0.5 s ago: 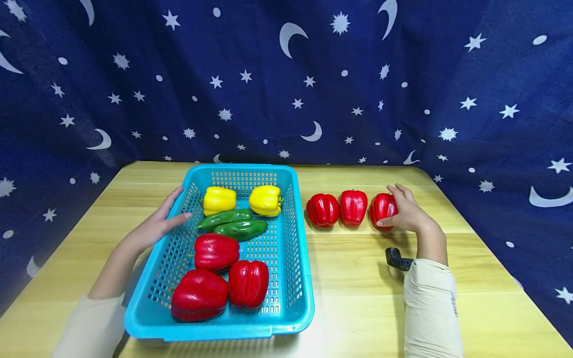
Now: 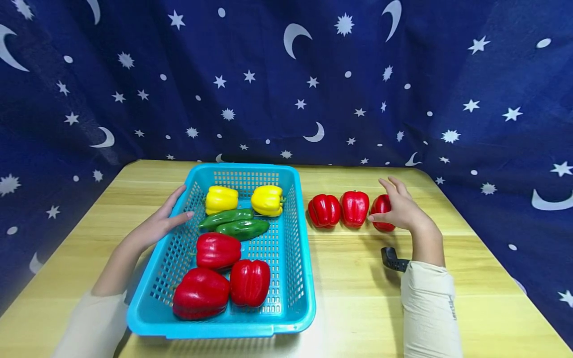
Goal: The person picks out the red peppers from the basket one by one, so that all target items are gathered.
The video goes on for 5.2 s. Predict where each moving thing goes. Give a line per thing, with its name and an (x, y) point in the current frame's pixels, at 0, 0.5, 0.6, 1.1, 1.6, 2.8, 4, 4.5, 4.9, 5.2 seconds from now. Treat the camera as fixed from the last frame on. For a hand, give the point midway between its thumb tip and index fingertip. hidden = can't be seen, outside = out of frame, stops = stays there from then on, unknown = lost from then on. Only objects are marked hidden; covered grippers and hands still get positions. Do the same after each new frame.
red bell pepper: (250, 282) (250, 282) (250, 282) (250, 282) (250, 282) (250, 282) (251, 284) (249, 282) (250, 275) (253, 270)
right hand: (383, 198) (364, 196) (356, 197) (315, 211) (285, 236) (251, 288) (252, 290) (250, 287) (251, 281) (253, 277)

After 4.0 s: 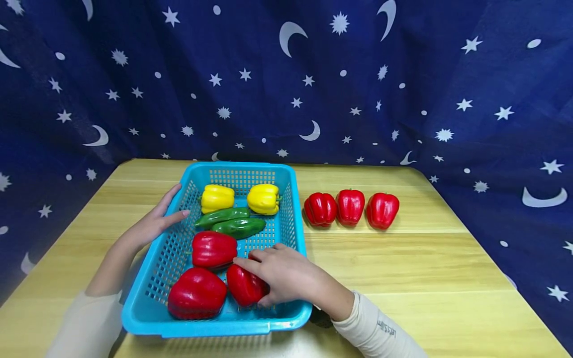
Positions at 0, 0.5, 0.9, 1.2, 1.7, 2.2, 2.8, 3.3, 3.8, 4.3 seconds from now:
red bell pepper: (247, 282) (245, 280) (246, 273) (249, 268) (256, 248) (273, 231) (300, 219) (315, 216) (320, 233) (317, 243)
right hand: (249, 288) (246, 285) (247, 279) (249, 275) (259, 253) (278, 236) (304, 221) (321, 217) (324, 232) (320, 241)

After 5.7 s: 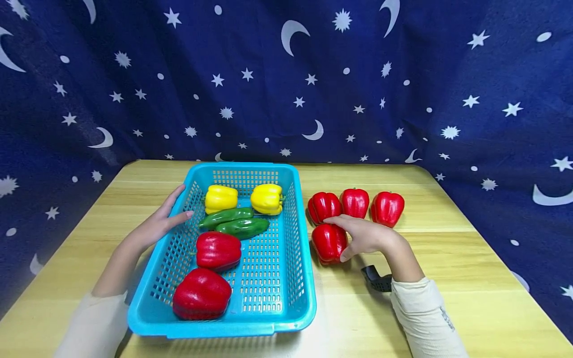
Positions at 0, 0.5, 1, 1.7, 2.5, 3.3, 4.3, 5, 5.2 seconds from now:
red bell pepper: (218, 251) (218, 251) (218, 251) (218, 251) (221, 254) (226, 256) (224, 252) (253, 223) (271, 214)
right hand: (340, 244) (342, 237) (320, 204) (216, 236) (224, 252) (229, 254) (229, 252) (259, 225) (277, 217)

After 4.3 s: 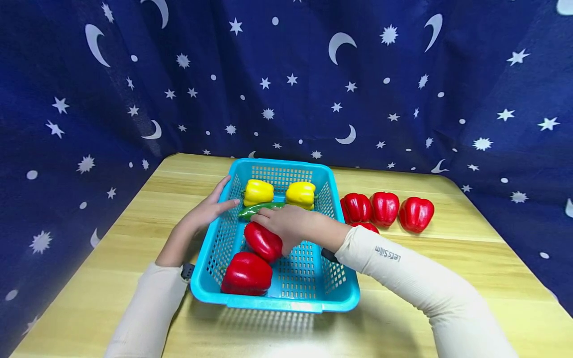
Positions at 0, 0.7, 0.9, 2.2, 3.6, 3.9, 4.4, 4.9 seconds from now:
red bell pepper: (264, 241) (297, 214) (314, 207) (406, 222) (404, 239) (405, 239) (406, 239) (396, 240)
right hand: (272, 240) (304, 216) (321, 209) (416, 226) (410, 245) (409, 245) (411, 243) (418, 242)

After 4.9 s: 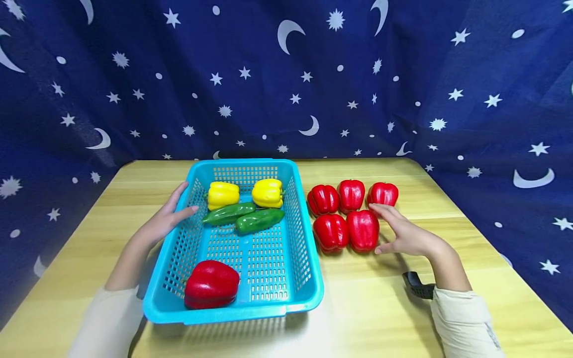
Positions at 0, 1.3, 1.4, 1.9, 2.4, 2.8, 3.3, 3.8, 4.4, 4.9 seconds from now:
large red bell pepper: (212, 285) (212, 285) (212, 285) (212, 285) (212, 285) (212, 285) (208, 288) (215, 271) (218, 262) (224, 250)
right hand: (380, 230) (288, 193) (281, 194) (246, 220) (224, 255) (217, 277) (212, 295) (219, 277) (223, 267) (229, 256)

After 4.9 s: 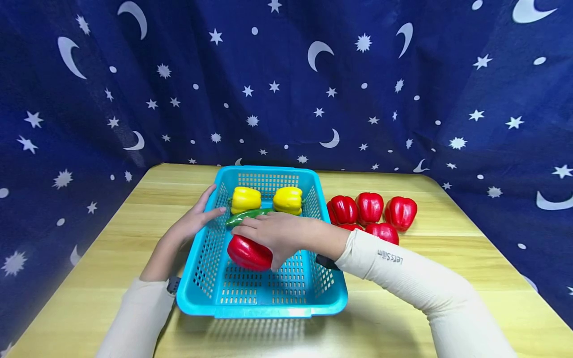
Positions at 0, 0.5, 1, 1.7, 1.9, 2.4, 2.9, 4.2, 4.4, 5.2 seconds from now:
large red bell pepper: (251, 251) (277, 230) (308, 217) (362, 212) (381, 213) (411, 219) (421, 235) (417, 247) stops
right hand: (257, 256) (284, 235) (314, 219) (369, 212) (388, 213) (419, 219) (428, 237) (423, 249) (422, 247) (429, 251)

